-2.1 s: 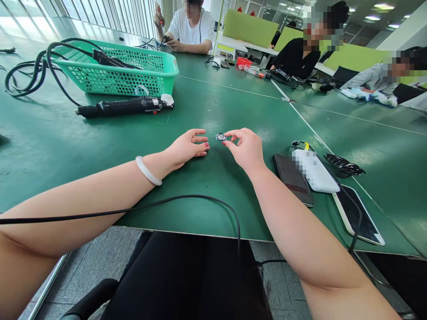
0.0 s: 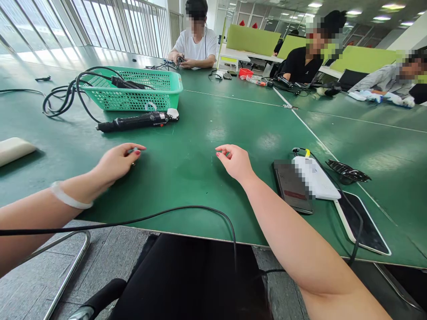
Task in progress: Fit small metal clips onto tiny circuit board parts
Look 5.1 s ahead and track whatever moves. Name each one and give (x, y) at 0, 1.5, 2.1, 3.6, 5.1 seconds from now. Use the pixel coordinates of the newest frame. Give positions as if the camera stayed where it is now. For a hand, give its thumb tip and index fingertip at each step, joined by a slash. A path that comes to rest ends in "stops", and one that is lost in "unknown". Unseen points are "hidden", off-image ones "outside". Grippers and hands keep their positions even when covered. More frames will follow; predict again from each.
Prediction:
right hand: (219, 153)/(216, 152) (213, 162)/(210, 159) (217, 154)/(212, 155) (212, 156)/(212, 159) (210, 152)/(210, 154)

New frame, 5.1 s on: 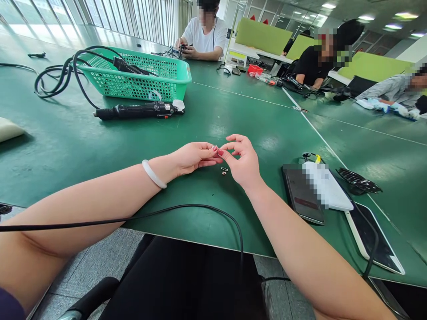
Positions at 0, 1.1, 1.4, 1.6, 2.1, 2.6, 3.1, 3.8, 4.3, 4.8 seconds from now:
tiny blue circuit board: (216, 152) (213, 152) (215, 153) (214, 153) (214, 153) (214, 153) (215, 156) (220, 166) (215, 155) (216, 158)
left hand: (219, 149)/(219, 153) (216, 157)/(218, 151) (216, 155)/(219, 151) (216, 157)/(219, 151) (217, 159)/(218, 151) (217, 160)/(219, 152) (218, 164)/(219, 154) (217, 175)/(226, 169) (219, 165)/(224, 155) (218, 168)/(223, 158)
right hand: (220, 150)/(219, 151) (224, 169)/(223, 173) (224, 167)/(224, 172) (225, 169)/(223, 172) (226, 169)/(223, 172) (228, 169)/(223, 173) (229, 167)/(226, 171) (228, 161)/(221, 167) (228, 166)/(224, 168) (228, 165)/(225, 169)

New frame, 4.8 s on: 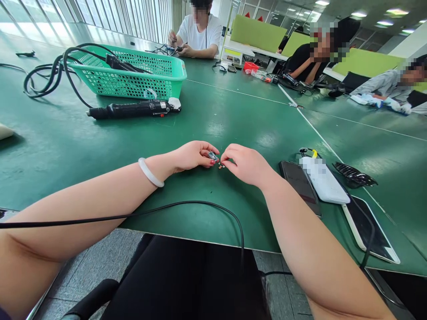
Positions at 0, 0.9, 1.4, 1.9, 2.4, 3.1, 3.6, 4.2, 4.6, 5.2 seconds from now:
left hand: (215, 165)/(220, 155) (216, 163)/(219, 154) (215, 162)/(218, 154) (218, 163)/(217, 156) (216, 151)/(215, 146) (216, 156)/(216, 148) (219, 156)/(215, 150) (218, 165)/(217, 158) stops
right hand: (225, 162)/(223, 166) (226, 160)/(223, 164) (223, 161)/(222, 165) (222, 157)/(221, 160) (225, 161)/(225, 160) (228, 162)/(221, 169) (226, 165)/(224, 165) (226, 155)/(223, 159) (221, 157)/(218, 161) (221, 161)/(220, 158)

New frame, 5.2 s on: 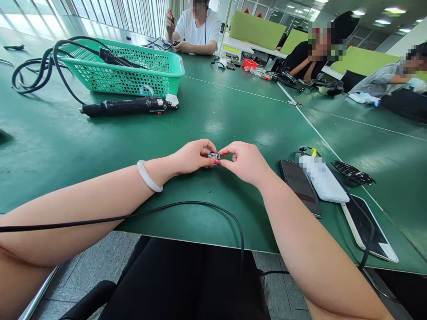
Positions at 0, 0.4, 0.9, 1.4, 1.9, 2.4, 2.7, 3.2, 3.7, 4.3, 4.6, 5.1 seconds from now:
tiny blue circuit board: (215, 156) (219, 148) (228, 142) (216, 147) (206, 147) (122, 141) hidden hidden hidden hidden hidden hidden
tiny blue circuit board: hidden hidden hidden hidden hidden hidden hidden (119, 138) (213, 132) (205, 141) (202, 138) (201, 140)
left hand: (219, 163)/(217, 155) (219, 162)/(217, 146) (219, 162)/(216, 142) (216, 147)/(220, 145) (204, 144)/(211, 141) (123, 145)/(130, 142) (126, 149)/(133, 149) (129, 140)/(130, 140) (218, 133)/(217, 134) (207, 134)/(210, 137) (203, 132)/(207, 133) (202, 136)/(207, 132)
right hand: (220, 161)/(219, 157) (223, 153)/(223, 150) (230, 147)/(230, 143) (217, 151)/(219, 150) (210, 152)/(215, 151) (221, 148)/(221, 146) (223, 148)/(222, 148) (225, 148)/(221, 150) (230, 149)/(225, 152) (210, 165)/(206, 149) (213, 161)/(207, 157) (207, 158)/(203, 162)

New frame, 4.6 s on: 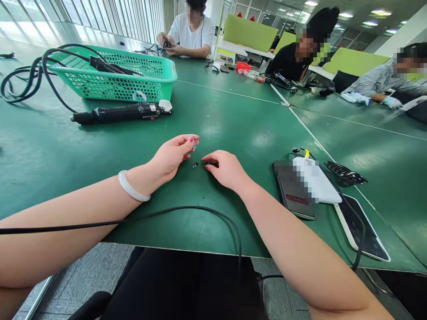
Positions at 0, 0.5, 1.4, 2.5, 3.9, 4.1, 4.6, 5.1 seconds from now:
tiny blue circuit board: (194, 145) (193, 146) (199, 151) (204, 156) (202, 155) (202, 156) (200, 154) (203, 158)
left hand: (195, 139)/(200, 139) (194, 143)/(199, 138) (205, 161)/(208, 148) (210, 159)/(215, 154) (208, 162)/(215, 152) (208, 164)/(214, 153) (205, 158)/(208, 152) (206, 164)/(209, 154)
right hand: (207, 166)/(201, 162) (200, 164)/(197, 168) (209, 157)/(203, 156) (210, 156)/(207, 158) (205, 155)/(209, 160) (205, 156)/(206, 160) (216, 164)/(214, 166) (214, 157)/(212, 162)

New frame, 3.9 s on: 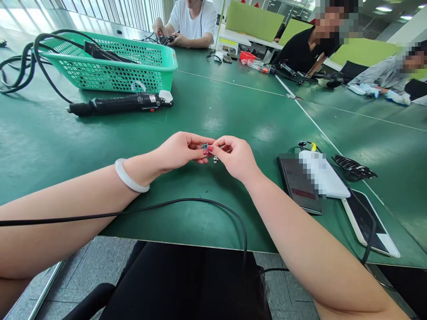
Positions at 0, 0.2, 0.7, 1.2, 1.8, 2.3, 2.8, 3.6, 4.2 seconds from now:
left hand: (211, 154)/(218, 144) (211, 156)/(217, 145) (208, 150)/(210, 144) (208, 157)/(212, 146) (211, 159)/(212, 147) (207, 155)/(213, 144) (207, 152)/(215, 149) (201, 145)/(207, 141) (202, 144)/(201, 139)
right hand: (208, 147)/(212, 153) (208, 148)/(209, 152) (219, 157)/(217, 159) (217, 149)/(215, 154) (213, 149)/(212, 152) (221, 155)/(218, 159) (216, 151)/(212, 155) (215, 154)/(214, 152) (213, 153)/(208, 154)

